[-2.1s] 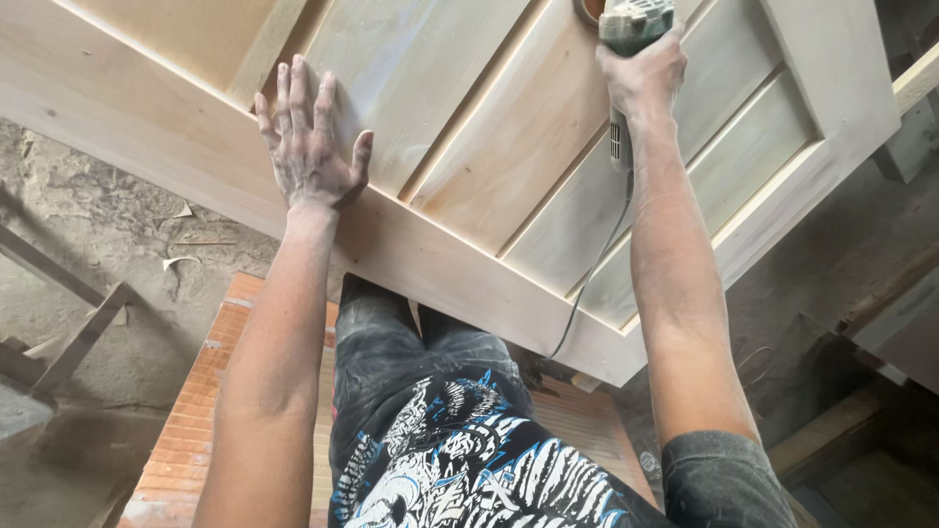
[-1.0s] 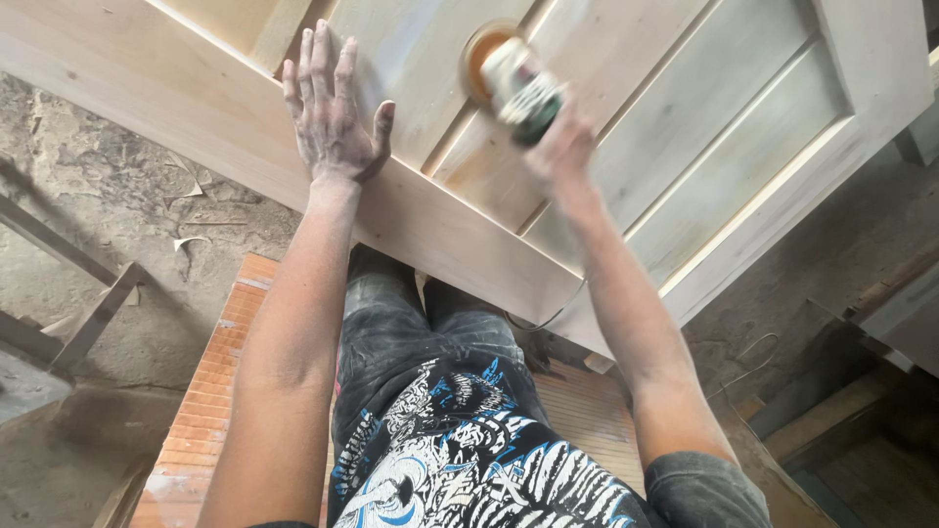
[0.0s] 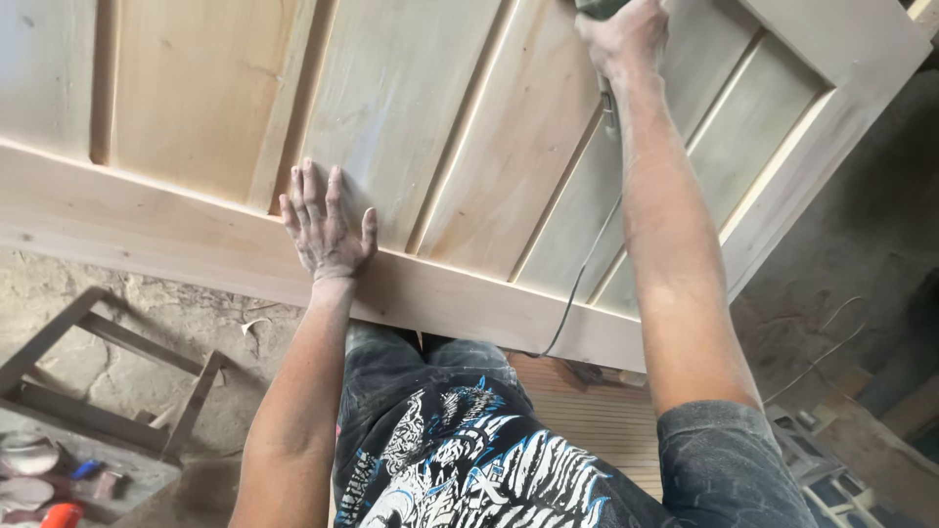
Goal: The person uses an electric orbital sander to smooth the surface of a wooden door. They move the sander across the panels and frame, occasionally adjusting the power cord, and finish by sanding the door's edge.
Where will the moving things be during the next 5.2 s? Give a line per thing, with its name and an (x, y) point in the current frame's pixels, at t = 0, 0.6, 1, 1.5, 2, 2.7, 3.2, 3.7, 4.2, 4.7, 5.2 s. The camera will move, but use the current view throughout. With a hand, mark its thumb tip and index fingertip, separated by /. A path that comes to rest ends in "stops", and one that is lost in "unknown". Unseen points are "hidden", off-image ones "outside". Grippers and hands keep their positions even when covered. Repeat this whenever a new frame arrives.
green and white corded sander: (602, 6) (544, 103) (613, 15) (513, 212) (642, 61) (600, 158) (524, 267) (409, 254) (348, 225) (373, 235) (303, 209)
left hand: (370, 210)/(335, 169) (369, 210)/(336, 169) (368, 210)/(335, 171) (371, 202)/(338, 163) (369, 214)/(338, 176) (364, 210)/(335, 173) (351, 217)/(331, 180) (153, 232)/(111, 199) (159, 212)/(108, 192) (164, 214)/(114, 196) (152, 211)/(92, 189)
right hand: (580, 25)/outside (536, 140)/(574, 87) (588, 40)/(647, 9) (521, 222)/(548, 177) (619, 71)/(659, 54) (572, 185)/(621, 156) (503, 285)/(536, 264) (400, 273)/(426, 243) (343, 252)/(372, 214) (366, 261)/(390, 227) (302, 229)/(328, 190)

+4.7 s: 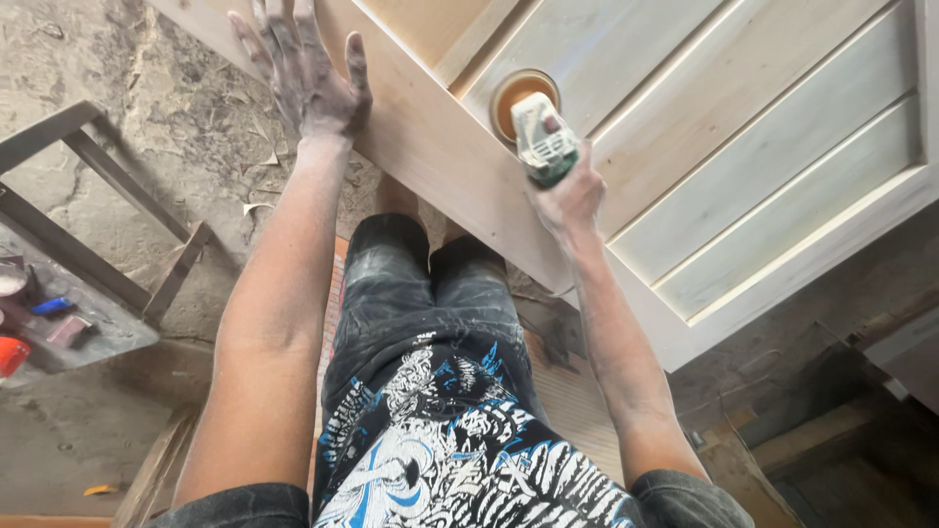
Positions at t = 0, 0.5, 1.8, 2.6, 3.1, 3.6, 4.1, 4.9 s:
green and white corded sander: (546, 147) (502, 91) outside outside outside outside outside (658, 72)
left hand: (352, 36)/outside (351, 26)/outside outside outside outside outside outside outside
right hand: (527, 171)/(567, 144) (490, 113)/(539, 81) outside outside outside outside outside (639, 84)/(697, 63)

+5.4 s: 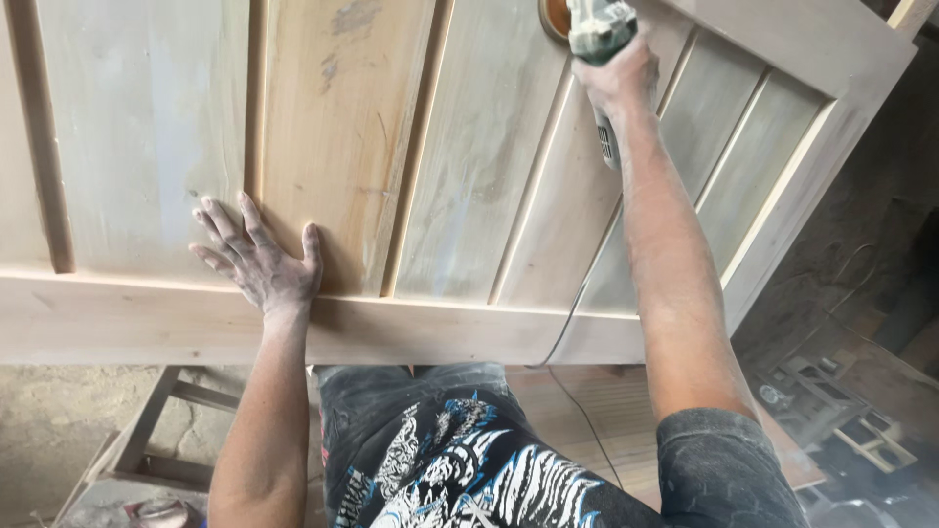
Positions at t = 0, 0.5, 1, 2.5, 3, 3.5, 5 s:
green and white corded sander: (602, 29) (495, 246) (535, 87) (540, 38) (473, 253) (511, 99) (530, 231)
right hand: (575, 63)/(625, 29) (491, 267)/(523, 222) (525, 122)/(566, 77) (523, 55)/(561, 26) (487, 273)/(495, 230) (503, 127)/(536, 81) (523, 250)/(560, 209)

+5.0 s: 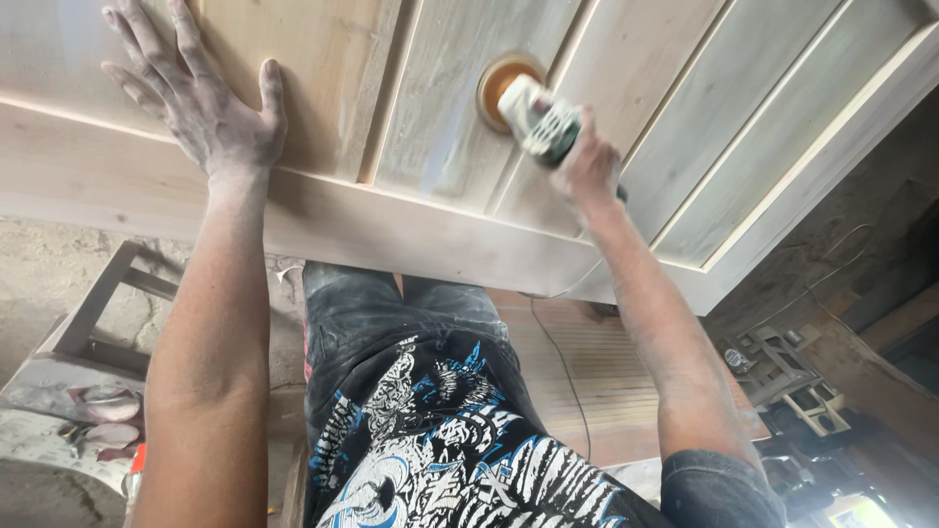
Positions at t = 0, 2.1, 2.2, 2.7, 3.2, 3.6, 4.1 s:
green and white corded sander: (547, 128) (486, 200) (499, 210) (482, 197) (494, 181) (479, 198) (617, 56)
left hand: (273, 66)/(172, 4) (261, 72)/(202, 45) (261, 70)/(179, 33) (262, 75)/(177, 29) (274, 76)/(190, 41) (261, 77)/(162, 24) (275, 67)/(173, 6)
right hand: (535, 152)/(589, 104) (472, 222)/(511, 192) (484, 222)/(522, 193) (472, 216)/(511, 189) (485, 203)/(528, 167) (474, 216)/(516, 182) (587, 79)/(642, 50)

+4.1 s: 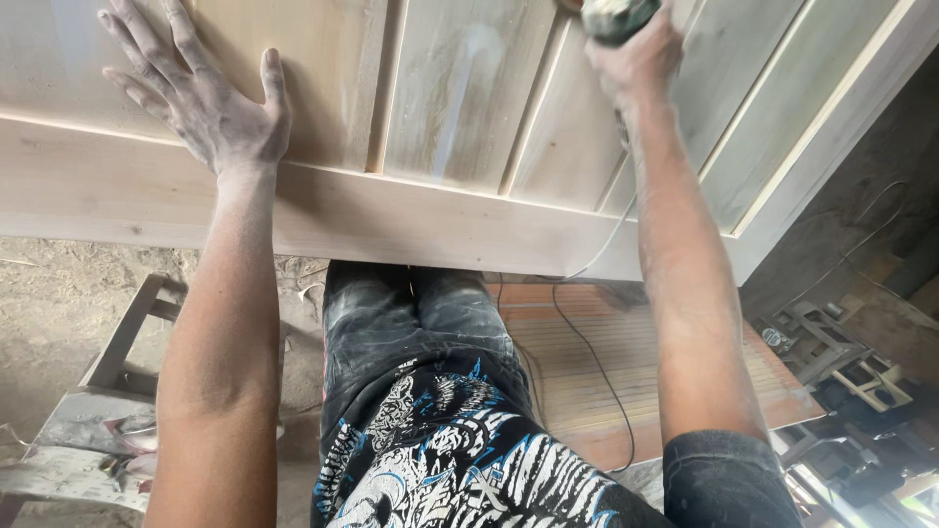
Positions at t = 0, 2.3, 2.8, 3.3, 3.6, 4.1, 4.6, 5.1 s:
green and white corded sander: (619, 15) (491, 189) (417, 177) (327, 156) (255, 139) (350, 168) (302, 57) (260, 94)
right hand: (591, 43)/(646, 5) (478, 214)/(505, 181) (409, 205)/(433, 170) (325, 189)/(347, 147) (261, 177)/(280, 127) (334, 193)/(358, 150) (311, 99)/(329, 17) (277, 114)/(285, 36)

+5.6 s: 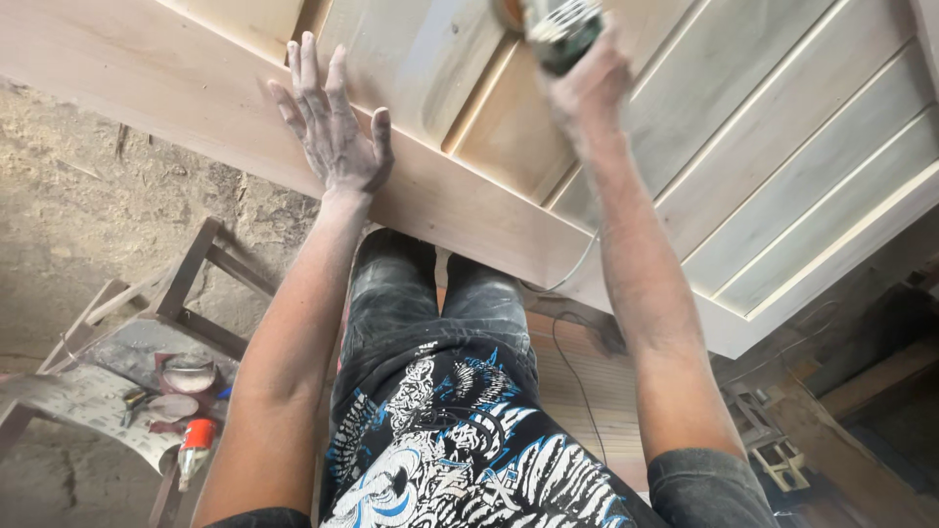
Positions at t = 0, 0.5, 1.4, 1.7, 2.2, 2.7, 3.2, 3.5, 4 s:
green and white corded sander: (563, 29) outside (534, 79) outside outside outside outside outside outside
left hand: (381, 112)/(335, 55) (358, 14)/outside (365, 10)/outside (370, 7)/outside (370, 5)/outside (362, 2)/outside (362, 7)/outside (365, 5)/outside outside
right hand: (534, 73)/(591, 33) (579, 13)/outside (567, 78)/(591, 32) outside outside outside outside outside outside

